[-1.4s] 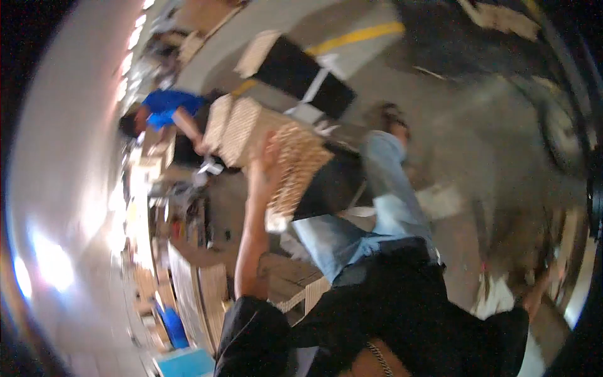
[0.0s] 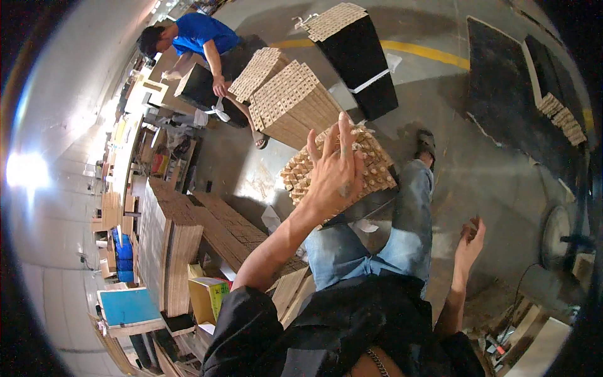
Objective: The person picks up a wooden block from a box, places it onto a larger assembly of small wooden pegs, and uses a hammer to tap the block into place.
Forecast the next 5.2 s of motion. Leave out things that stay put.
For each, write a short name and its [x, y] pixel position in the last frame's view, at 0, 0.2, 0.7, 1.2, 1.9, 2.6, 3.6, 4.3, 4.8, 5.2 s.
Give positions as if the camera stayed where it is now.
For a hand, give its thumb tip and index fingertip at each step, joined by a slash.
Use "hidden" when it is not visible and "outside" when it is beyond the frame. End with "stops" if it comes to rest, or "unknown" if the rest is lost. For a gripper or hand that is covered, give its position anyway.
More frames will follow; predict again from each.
left hand: [357, 158]/[345, 119] [358, 152]/[339, 115] [353, 144]/[333, 107] [328, 144]/[310, 115] [256, 188]/[259, 179] [263, 187]/[259, 180] [289, 151]/[293, 143] [292, 150]/[293, 140] [296, 154]/[297, 145] [292, 151]/[296, 142]
right hand: [468, 227]/[477, 216] [467, 226]/[475, 216] [465, 227]/[472, 217] [458, 210]/[461, 198] [361, 150]/[367, 138] [383, 128]/[388, 126] [393, 115]/[369, 123] [379, 128]/[372, 121] [393, 141]/[372, 125] [394, 111]/[387, 91]

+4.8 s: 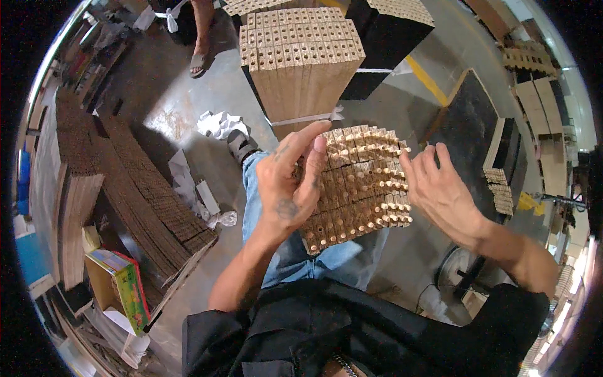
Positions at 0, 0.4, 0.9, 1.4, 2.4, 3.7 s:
small metal nail: hidden [446, 156] [420, 149] [398, 144] [449, 169] hidden
left hand: [321, 144]/[324, 131] [320, 139]/[321, 124] [319, 136]/[317, 121] [319, 136]/[318, 123] [238, 165]/[247, 146] [423, 347]/[447, 295]
right hand: [421, 181]/[409, 151] [456, 168]/[465, 149] [417, 133]/[419, 144] [401, 148]/[408, 144] [460, 183]/[457, 173] [476, 326]/[498, 278]

